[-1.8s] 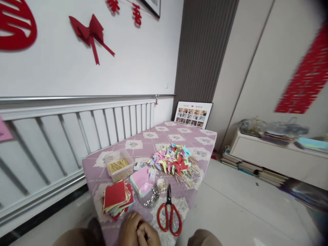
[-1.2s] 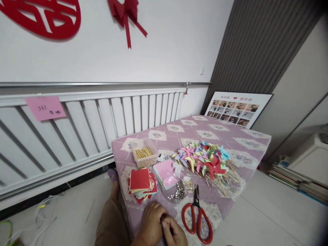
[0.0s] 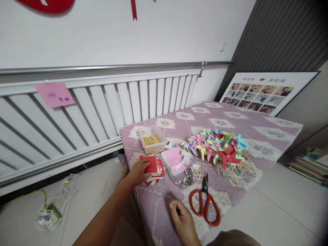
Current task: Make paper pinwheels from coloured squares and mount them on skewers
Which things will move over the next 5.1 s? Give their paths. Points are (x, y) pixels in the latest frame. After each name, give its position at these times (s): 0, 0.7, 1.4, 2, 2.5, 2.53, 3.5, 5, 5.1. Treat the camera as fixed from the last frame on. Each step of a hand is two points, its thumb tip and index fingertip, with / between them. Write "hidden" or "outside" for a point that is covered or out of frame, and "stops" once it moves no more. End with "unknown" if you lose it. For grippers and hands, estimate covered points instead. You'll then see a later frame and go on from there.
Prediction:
left hand: (150, 174)/(149, 164) (150, 174)/(150, 165) (150, 172)/(150, 164) (151, 172)/(151, 164) (158, 172)/(154, 161) (158, 172)/(154, 162) (155, 168)/(154, 162) stops

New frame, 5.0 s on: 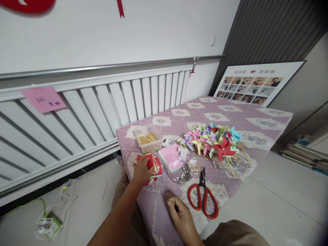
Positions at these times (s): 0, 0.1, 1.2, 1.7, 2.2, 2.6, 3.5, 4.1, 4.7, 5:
left hand: (152, 166)/(150, 158) (152, 166)/(149, 158) (150, 165)/(148, 157) (148, 164)/(148, 156) (148, 164)/(147, 157) (148, 165)/(147, 155) (148, 165)/(147, 156) (148, 162)/(148, 158) (145, 158)/(146, 161) (143, 158)/(144, 159)

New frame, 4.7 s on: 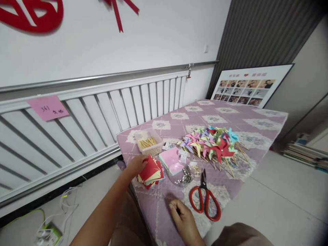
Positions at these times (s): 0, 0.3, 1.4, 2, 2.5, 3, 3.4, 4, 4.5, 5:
red paper square: (149, 168) (148, 169) (148, 175) (173, 203) (175, 199) (170, 196) (168, 195) (167, 193) (168, 194) (169, 195)
red-handled scissors: (204, 191) (204, 191) (204, 191) (204, 191) (204, 191) (204, 191) (203, 192) (210, 208) outside outside
left hand: (145, 162)/(147, 164) (143, 162)/(145, 163) (143, 171)/(142, 168) (166, 194)/(166, 189) (175, 204)/(174, 199) (170, 198)/(168, 198) (168, 198)/(165, 197) (165, 197)/(165, 194) (166, 196)/(166, 192) (167, 197)/(165, 195)
right hand: (170, 204)/(172, 212) (170, 204)/(172, 212) (172, 200)/(170, 204) (177, 200)/(176, 199) (180, 197)/(178, 196) (181, 197)/(176, 196) (198, 201)/(198, 196) (209, 220)/(210, 208) outside/(197, 227) outside

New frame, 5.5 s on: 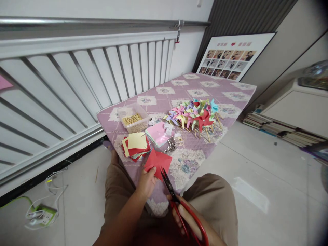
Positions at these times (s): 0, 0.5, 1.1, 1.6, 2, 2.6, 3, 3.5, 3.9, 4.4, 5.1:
red paper square: (158, 164) (158, 163) (157, 163) (157, 164) (157, 163) (156, 163) (162, 169) (167, 173) (170, 187) (169, 178) (163, 169)
red-handled scissors: (178, 204) (176, 199) (175, 199) (176, 199) (176, 200) (181, 201) (188, 179) (184, 174) (181, 173) (174, 162) (191, 200)
left hand: (157, 167)/(156, 164) (157, 167)/(157, 164) (157, 167)/(156, 164) (157, 167)/(156, 165) (157, 167)/(157, 164) (152, 165)/(154, 162) (156, 169)/(160, 167) (158, 172)/(164, 168) (156, 172)/(164, 166) (163, 178)/(165, 174) (160, 170)/(158, 166)
right hand: (178, 204)/(169, 199) (173, 200)/(166, 192) (171, 201)/(165, 194) (170, 202)/(165, 195) (170, 202)/(165, 197) (183, 207)/(172, 193) (177, 177)/(181, 169) (173, 173)/(177, 168) (177, 182)/(173, 173) (174, 171)/(169, 163) (196, 203)/(179, 189)

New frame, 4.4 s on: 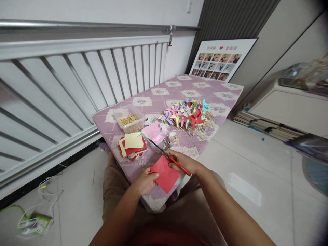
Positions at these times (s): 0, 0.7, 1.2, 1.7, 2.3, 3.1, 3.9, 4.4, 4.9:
red paper square: (165, 174) (159, 165) hidden hidden (159, 165) stops
red-handled scissors: (169, 158) (185, 192) (180, 200) (179, 201) (177, 198) (177, 199) (177, 198) (178, 200) (192, 180)
left hand: (159, 174)/(161, 170) (156, 166)/(155, 163) unknown
right hand: (169, 166)/(164, 159) (190, 193)/(175, 183) (185, 205)/(171, 198) (183, 206)/(169, 198) (177, 201)/(168, 194) (174, 202)/(168, 194) (173, 202)/(167, 193) (178, 206)/(168, 194) (191, 181)/(186, 170)

